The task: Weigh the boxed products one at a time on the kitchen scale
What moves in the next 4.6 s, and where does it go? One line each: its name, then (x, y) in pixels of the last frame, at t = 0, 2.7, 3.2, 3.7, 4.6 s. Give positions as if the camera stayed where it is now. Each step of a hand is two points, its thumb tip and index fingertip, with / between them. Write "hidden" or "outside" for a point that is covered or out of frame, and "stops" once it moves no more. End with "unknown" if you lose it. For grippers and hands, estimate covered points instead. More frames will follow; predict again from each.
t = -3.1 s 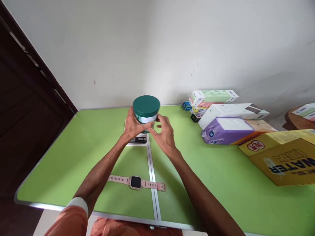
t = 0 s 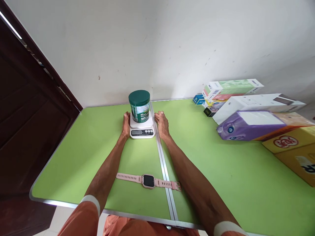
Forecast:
green jar with lid: (140, 106) (140, 106) (140, 106) (140, 106) (118, 103)
right hand: (162, 111)/(153, 112) (160, 112)/(152, 110) (159, 112)/(152, 111) (159, 111)/(152, 111) (123, 108)/(126, 101)

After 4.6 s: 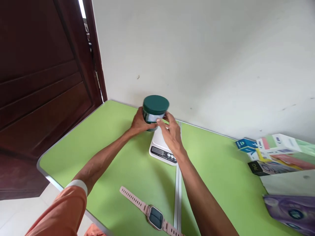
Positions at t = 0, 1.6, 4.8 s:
green jar with lid: (155, 112) (117, 98) (117, 98)
right hand: (156, 120)/(160, 111) (151, 152)/(151, 141) (192, 142)/(182, 134)

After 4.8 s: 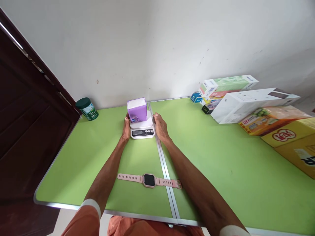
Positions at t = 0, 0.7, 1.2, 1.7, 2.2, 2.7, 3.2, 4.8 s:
purple tissue pack: (137, 110) (137, 110) (137, 110) (137, 110) (137, 110) (137, 110) (138, 111) (100, 108)
right hand: (156, 115)/(152, 112) (157, 114)/(150, 119) (157, 114)/(150, 120) (157, 114)/(151, 121) (157, 114)/(150, 120) (156, 114)/(150, 121) (146, 116)/(144, 113) (104, 117)/(104, 118)

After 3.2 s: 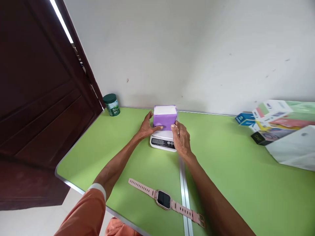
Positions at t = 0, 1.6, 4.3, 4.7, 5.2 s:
purple tissue pack: (164, 118) (124, 104) stops
yellow COME ON box: hidden hidden (189, 116) (166, 114) (166, 114)
left hand: (165, 129)/(155, 112) (127, 116)/(126, 112) (187, 139)/(179, 116) (166, 128)/(161, 114) unknown
right hand: (174, 126)/(170, 121) (127, 115)/(126, 116) (190, 132)/(192, 117) (166, 122)/(167, 115) (184, 123)/(181, 117)

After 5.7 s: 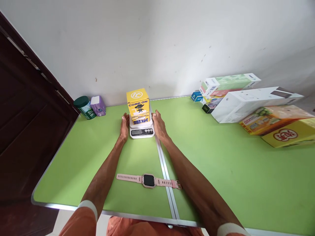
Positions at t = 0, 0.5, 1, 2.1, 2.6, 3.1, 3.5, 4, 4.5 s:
yellow COME ON box: (138, 107) (138, 107) (138, 107) (138, 107) (140, 107) (108, 112) (86, 122) (85, 119) (84, 118)
left hand: (121, 114)/(128, 111) (121, 115)/(128, 112) (122, 114)/(127, 112) (139, 120)/(126, 108) (142, 118)/(132, 103) (114, 118)/(103, 107) (93, 128)/(80, 119) (91, 124)/(82, 119) (96, 130)/(87, 127)

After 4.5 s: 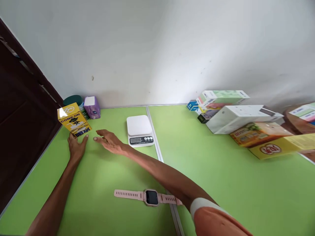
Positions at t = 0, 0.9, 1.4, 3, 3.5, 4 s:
white box with brown squares: (241, 118) (241, 118) (310, 116) (142, 118) stops
left hand: (88, 135)/(76, 131) (211, 130)/(205, 122) (235, 123)/(227, 107) (136, 125)/(128, 111) (115, 123)/(121, 116) (116, 125)/(124, 117)
right hand: (89, 139)/(91, 133) (221, 134)/(224, 128) (220, 133)/(229, 126) (149, 125)/(149, 120) unknown

